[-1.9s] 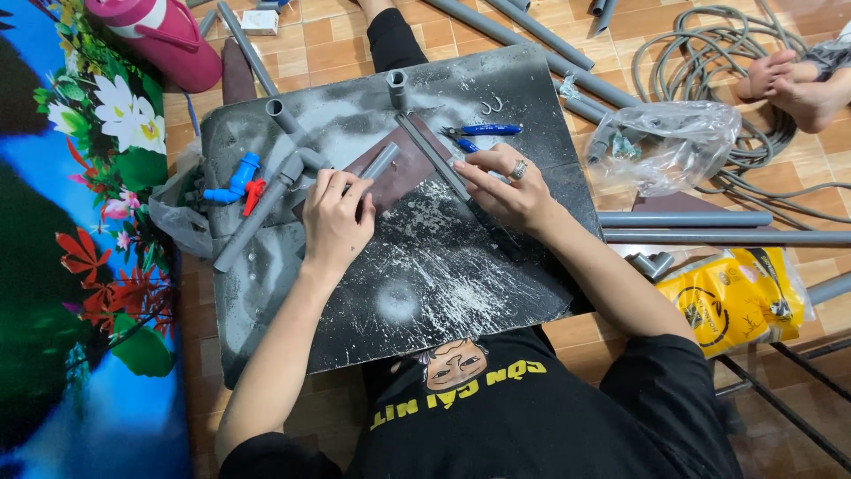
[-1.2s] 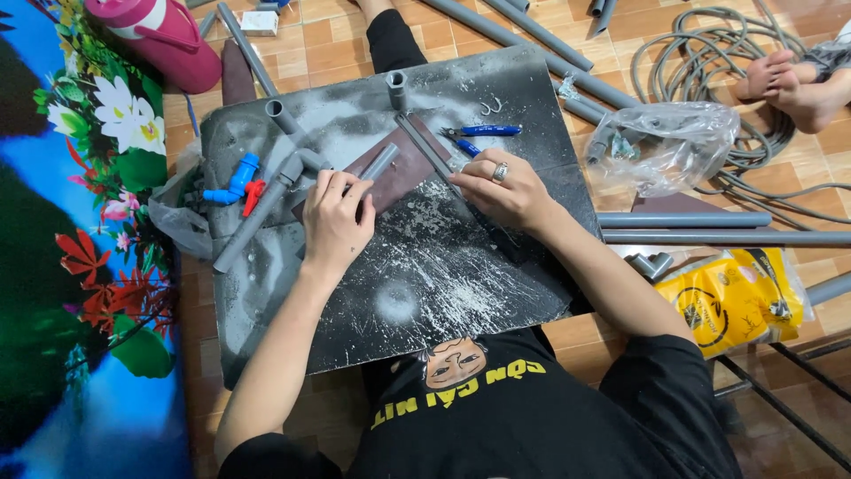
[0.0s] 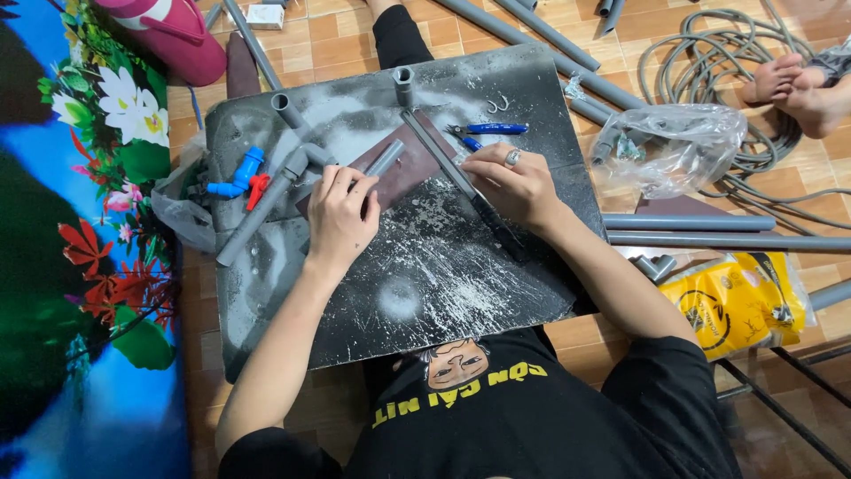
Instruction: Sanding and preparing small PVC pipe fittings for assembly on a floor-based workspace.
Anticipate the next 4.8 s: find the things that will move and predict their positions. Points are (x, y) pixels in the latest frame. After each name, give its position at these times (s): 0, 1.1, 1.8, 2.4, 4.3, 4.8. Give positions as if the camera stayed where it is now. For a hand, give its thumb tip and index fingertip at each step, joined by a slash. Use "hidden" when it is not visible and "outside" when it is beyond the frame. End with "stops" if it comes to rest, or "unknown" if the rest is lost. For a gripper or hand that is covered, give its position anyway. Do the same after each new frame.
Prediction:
left hand: (370, 190)/(374, 182) (367, 191)/(371, 184) (370, 195)/(372, 187) (370, 195)/(374, 187) (240, 221)/(242, 193) (197, 263)/(231, 209)
right hand: (474, 162)/(464, 169) (494, 165)/(554, 155) (488, 154)/(501, 114) (468, 167)/(463, 162) unknown

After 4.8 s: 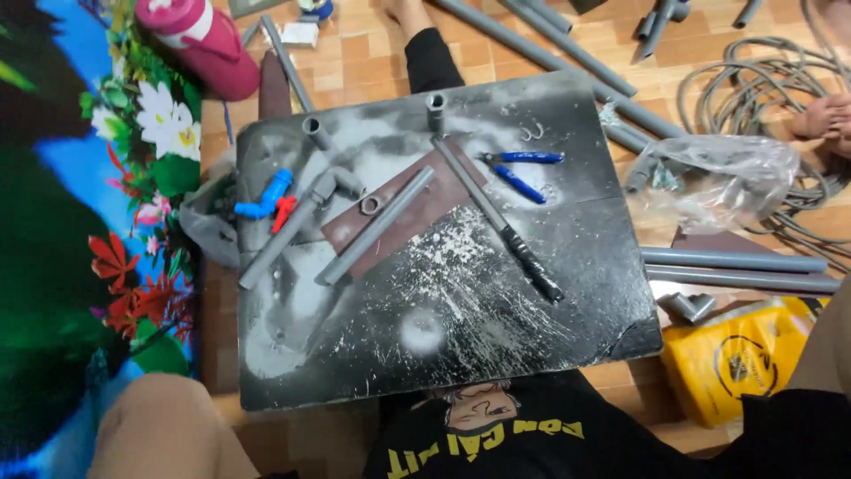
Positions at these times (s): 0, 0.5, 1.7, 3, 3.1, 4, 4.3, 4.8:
hacksaw blade with black taped handle: (496, 220) (496, 220) (473, 185) (481, 206) (486, 212) (503, 210) stops
small gray PVC ring: (371, 205) (371, 205) hidden (355, 184) (357, 183) (362, 183) (361, 185) (386, 208)
left hand: (215, 272)/(251, 210) (293, 321)/(331, 250) (390, 193)/(402, 180) (361, 184)/(353, 188) (361, 186)/(353, 188) (366, 187)/(357, 182) (370, 190)/(356, 181) (376, 189)/(365, 168)

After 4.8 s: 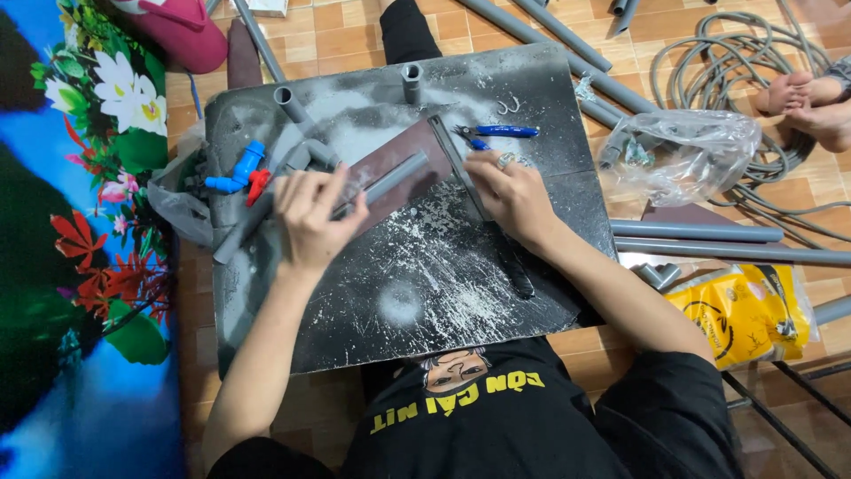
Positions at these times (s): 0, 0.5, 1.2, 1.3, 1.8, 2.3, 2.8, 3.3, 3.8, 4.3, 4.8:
small gray PVC ring: (370, 202) (400, 226) (425, 219) (425, 221) (428, 234) (428, 231) (435, 234) (434, 229) (431, 224) (430, 218) (432, 217)
left hand: (360, 187)/(348, 166) (419, 232)/(405, 210) (434, 232)/(426, 200) (429, 228)/(431, 213) (428, 234)/(423, 234) (429, 229)/(421, 226) (432, 232)/(427, 231) (429, 225)/(427, 224) (433, 229)/(425, 220) stops
right hand: (477, 169)/(462, 170) (450, 200)/(448, 198) (429, 219)/(432, 220) (432, 220)/(430, 224) (445, 226)/(442, 232) (442, 229)/(440, 230) (440, 233)/(437, 228) (439, 235)/(433, 225) (436, 231)/(435, 217) (432, 232)/(429, 204) (440, 230)/(432, 202)

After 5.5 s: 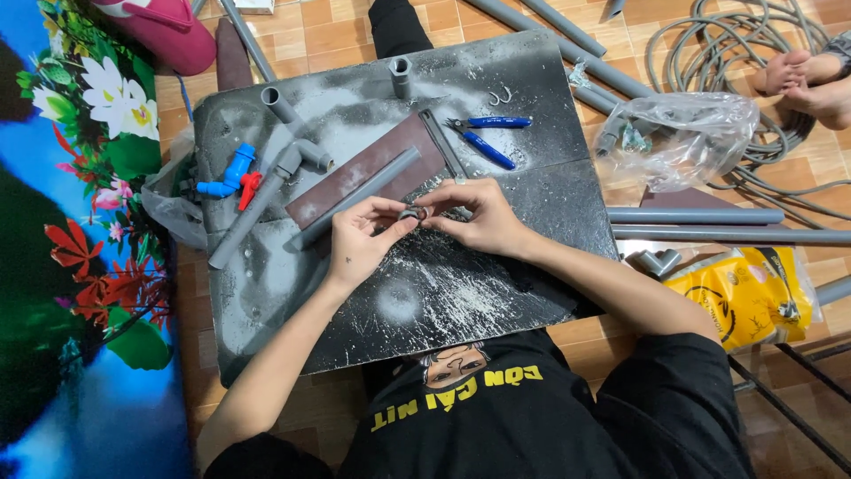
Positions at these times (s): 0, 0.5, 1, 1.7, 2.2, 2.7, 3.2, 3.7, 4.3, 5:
left hand: (418, 221)/(407, 208) (417, 222)/(406, 213) (414, 221)/(403, 210) (422, 230)/(411, 210) (416, 229)/(410, 205) (417, 233)/(408, 205) (417, 220)/(405, 205) (415, 222)/(400, 206) (417, 220)/(409, 206) (407, 211)/(403, 185)

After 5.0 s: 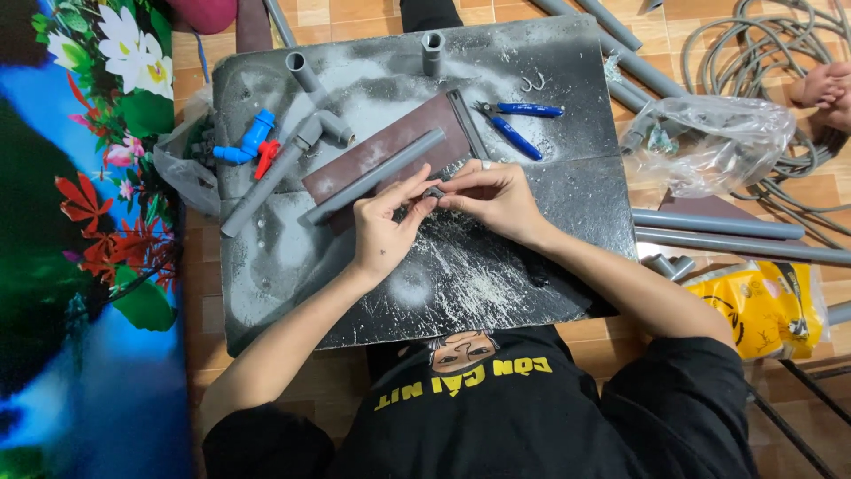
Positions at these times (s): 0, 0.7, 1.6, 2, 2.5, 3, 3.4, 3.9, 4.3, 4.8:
small gray PVC ring: (435, 193) (436, 194) (440, 205) (433, 207) (437, 212) (439, 213) (439, 206) (439, 201) stops
left hand: (432, 194)/(430, 166) (443, 202)/(434, 188) (441, 213)/(434, 208) (446, 219)/(431, 215) (451, 222)/(434, 221) (449, 221)/(433, 219) (446, 217)/(433, 215) (440, 206)/(430, 205) (435, 202)/(430, 198) (432, 199)/(427, 198)
right hand: (439, 206)/(441, 186) (444, 202)/(442, 183) (448, 203)/(440, 195) (447, 202)/(440, 205) (445, 209)/(440, 210) (448, 208)/(443, 205) (447, 203)/(443, 191) (447, 203)/(448, 199) (446, 201)/(447, 197) (446, 200)/(447, 191)

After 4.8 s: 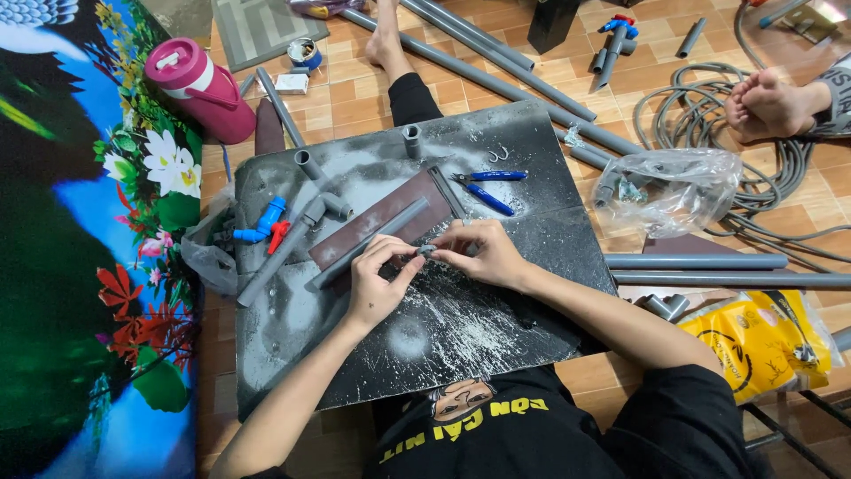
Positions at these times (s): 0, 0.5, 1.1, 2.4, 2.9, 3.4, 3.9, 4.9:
small gray PVC ring: (427, 249) (428, 249) (428, 251) (432, 263) (433, 266) (430, 260) (422, 254) (426, 249)
left hand: (421, 254)/(417, 253) (422, 256)/(418, 249) (423, 256)/(418, 253) (435, 272)/(424, 260) (438, 277)/(430, 257) (431, 269)/(425, 252) (425, 259)/(420, 243) (430, 253)/(424, 232)

